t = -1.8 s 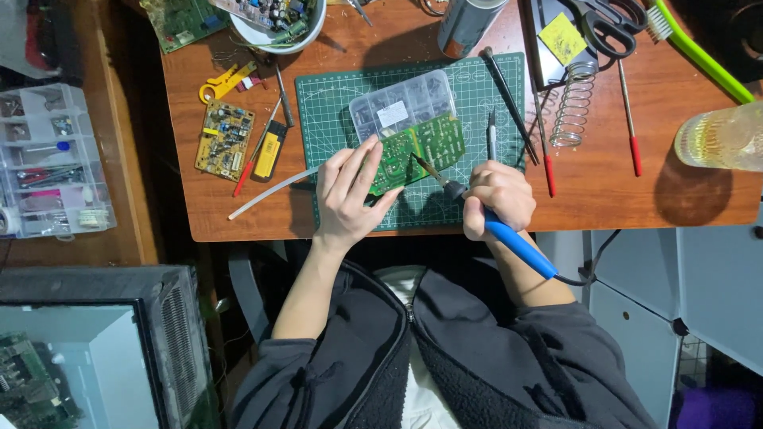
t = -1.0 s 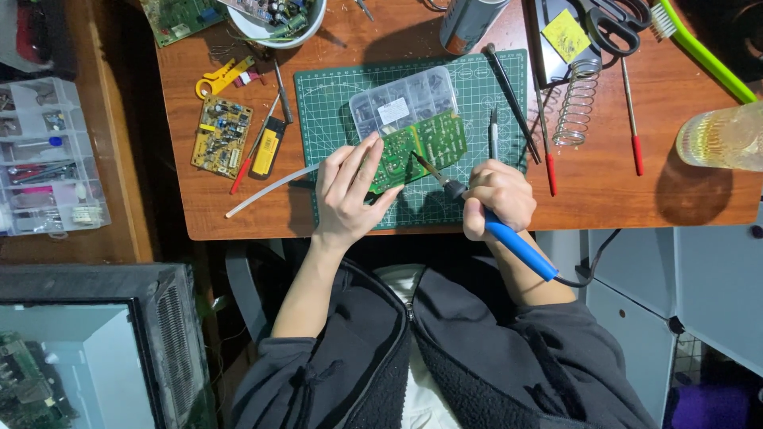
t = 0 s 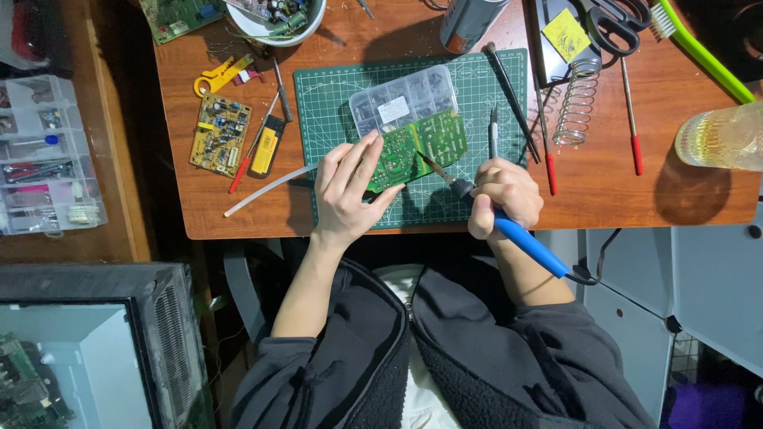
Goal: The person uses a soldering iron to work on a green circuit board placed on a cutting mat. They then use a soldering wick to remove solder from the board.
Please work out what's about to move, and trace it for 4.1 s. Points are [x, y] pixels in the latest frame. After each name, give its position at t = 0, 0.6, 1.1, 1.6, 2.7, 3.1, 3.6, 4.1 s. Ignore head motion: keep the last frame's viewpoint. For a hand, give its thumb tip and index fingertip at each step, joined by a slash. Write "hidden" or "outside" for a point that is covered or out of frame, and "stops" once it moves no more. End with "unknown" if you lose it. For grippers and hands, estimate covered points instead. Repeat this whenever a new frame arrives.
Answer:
blue soldering iron: [498, 222] [502, 211] [510, 196] [506, 198] [512, 207] [521, 206] [557, 224] [561, 258]
right hand: [479, 195]/[474, 197] [486, 185]/[480, 191] [498, 167]/[491, 181] [497, 167]/[493, 184] [494, 185]/[489, 187] [516, 186]/[501, 189] [531, 221]/[552, 198] [549, 254]/[559, 221]

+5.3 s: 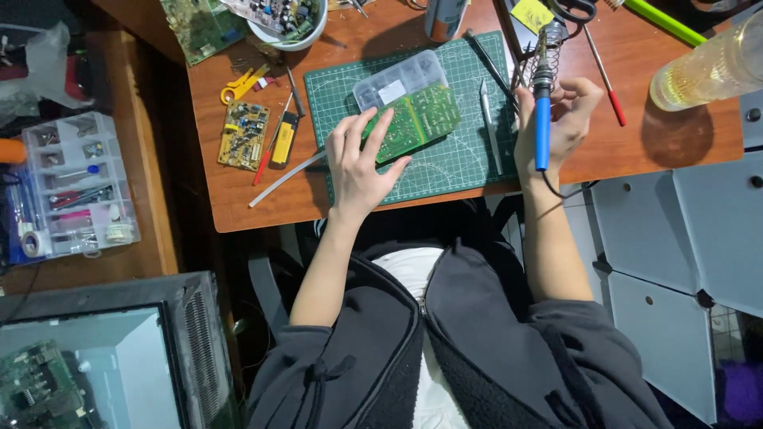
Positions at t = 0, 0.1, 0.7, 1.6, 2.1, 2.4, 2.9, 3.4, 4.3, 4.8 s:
silver craft knife: [490, 127] [490, 127] [490, 127] [464, 107] [471, 105] [469, 116] [456, 160] [452, 180] stops
translucent hot glue stick: [306, 164] [306, 164] [306, 164] [303, 164] [324, 189] [355, 196] [351, 195] stops
left hand: [411, 153]/[390, 113] [410, 153]/[390, 112] [408, 145]/[382, 97] [343, 137]/[334, 110] [369, 165]/[378, 156] [402, 166]/[406, 162] [406, 162]/[405, 162] stops
right hand: [517, 88]/[559, 88] [512, 96]/[565, 88] [479, 143]/[485, 134] [470, 120]/[477, 113] [478, 119]/[481, 120] [464, 142]/[460, 137] [464, 179]/[437, 163] [437, 172]/[433, 175] [437, 172]/[450, 189] [438, 174]/[449, 192]

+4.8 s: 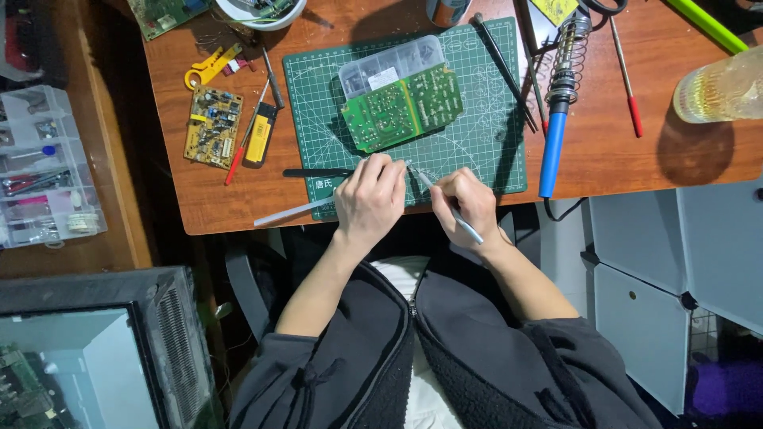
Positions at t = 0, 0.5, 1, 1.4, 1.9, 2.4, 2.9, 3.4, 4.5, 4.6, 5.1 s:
left hand: [403, 168]/[401, 169] [405, 166]/[402, 171] [406, 166]/[403, 173] [405, 165]/[403, 174] [405, 164]/[403, 170] [401, 163]/[399, 171] [398, 160]/[397, 164] [392, 166]/[392, 165] [378, 163]/[386, 160] [377, 163]/[387, 160] [342, 165]/[342, 151]
right hand: [433, 185]/[444, 205] [433, 182]/[445, 200] [433, 177]/[446, 193] [427, 176]/[438, 188] [430, 183]/[439, 199] [427, 184]/[436, 207] [429, 194]/[434, 204] [433, 190]/[439, 199] [431, 187]/[441, 208] stops

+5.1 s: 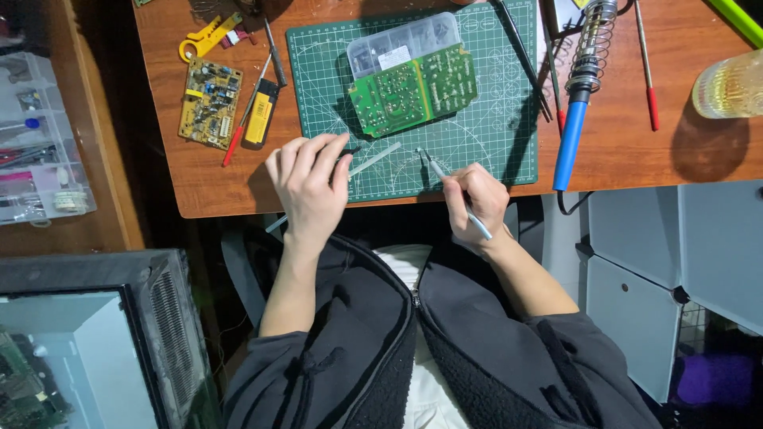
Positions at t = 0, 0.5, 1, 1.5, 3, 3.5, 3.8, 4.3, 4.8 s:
black tweezers: [346, 151] [358, 141] [372, 166] [387, 158] [395, 162] stops
left hand: [348, 152]/[348, 136] [350, 154]/[360, 148] [390, 164]/[398, 157] [399, 158]/[404, 147] [406, 163]/[410, 155] stops

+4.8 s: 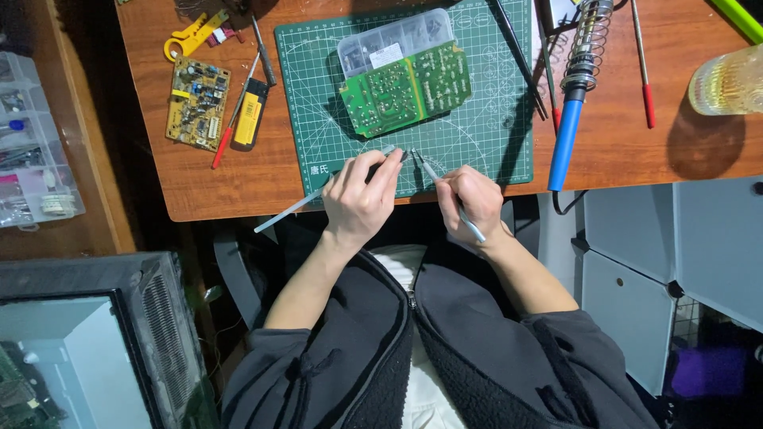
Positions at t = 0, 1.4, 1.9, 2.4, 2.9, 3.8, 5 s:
black tweezers: [383, 167] [404, 157] stops

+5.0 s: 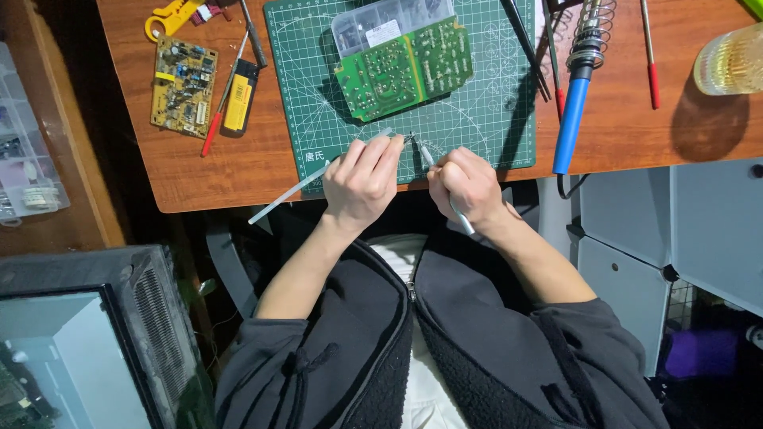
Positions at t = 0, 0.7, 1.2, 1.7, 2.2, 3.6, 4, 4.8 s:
silver craft knife: [445, 186] [446, 186] [446, 179] [449, 187] [451, 187] [459, 177] [456, 178] [446, 183]

